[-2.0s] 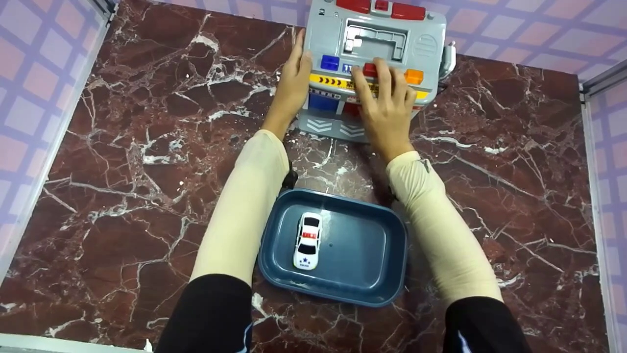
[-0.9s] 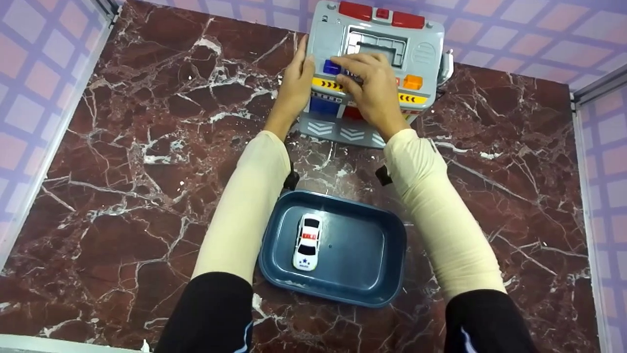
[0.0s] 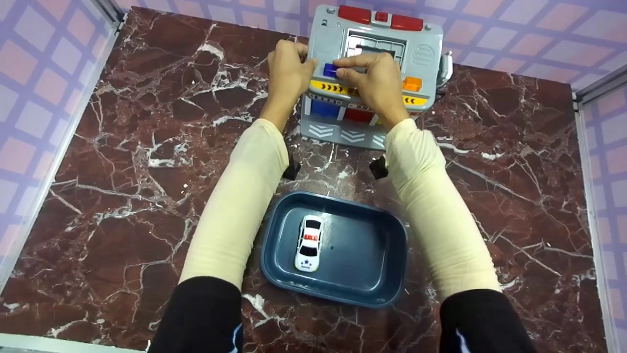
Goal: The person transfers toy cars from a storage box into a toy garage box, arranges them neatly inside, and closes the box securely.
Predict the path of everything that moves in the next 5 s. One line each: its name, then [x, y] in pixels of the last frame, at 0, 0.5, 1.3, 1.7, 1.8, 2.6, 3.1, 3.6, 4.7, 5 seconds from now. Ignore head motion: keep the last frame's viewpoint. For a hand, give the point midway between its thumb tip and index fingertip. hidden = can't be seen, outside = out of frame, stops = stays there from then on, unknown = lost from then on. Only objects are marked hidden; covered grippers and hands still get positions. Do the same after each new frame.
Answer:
right hand: [331, 65] [331, 66] [332, 65] [334, 79] [335, 86] [313, 175] [308, 197] [300, 208] [299, 232] [299, 234]

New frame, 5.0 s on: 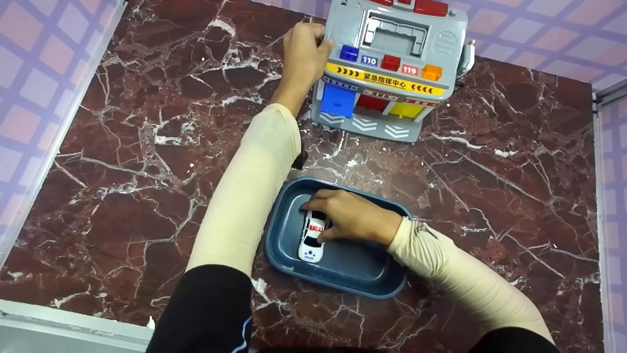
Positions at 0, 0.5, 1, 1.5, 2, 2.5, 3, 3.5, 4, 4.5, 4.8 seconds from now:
white toy police car: [315, 234] [315, 237] [317, 233] [316, 225] [318, 213] [321, 198] [325, 180] [328, 168] [333, 156] [337, 145] [335, 141]
right hand: [305, 221] [307, 227] [311, 226] [307, 215] [312, 195] [318, 187] [324, 166] [329, 155] [333, 143] [339, 133] [337, 129]

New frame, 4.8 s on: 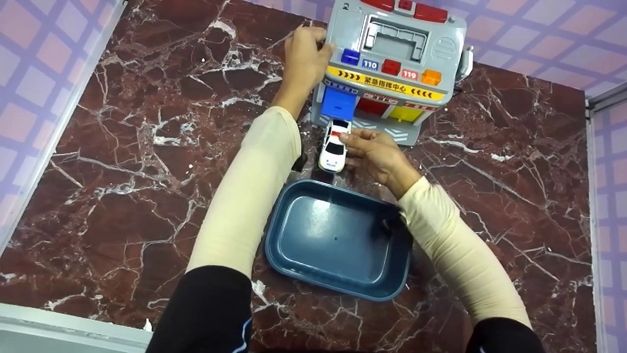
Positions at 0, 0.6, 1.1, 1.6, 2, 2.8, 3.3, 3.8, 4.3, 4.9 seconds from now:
white toy police car: [335, 143] [334, 138] [333, 135] [333, 133] [332, 132] [329, 130] stops
right hand: [337, 132] [338, 125] [338, 121] [338, 120] [337, 118] [335, 116] [334, 114] [334, 114] [335, 110] [338, 108]

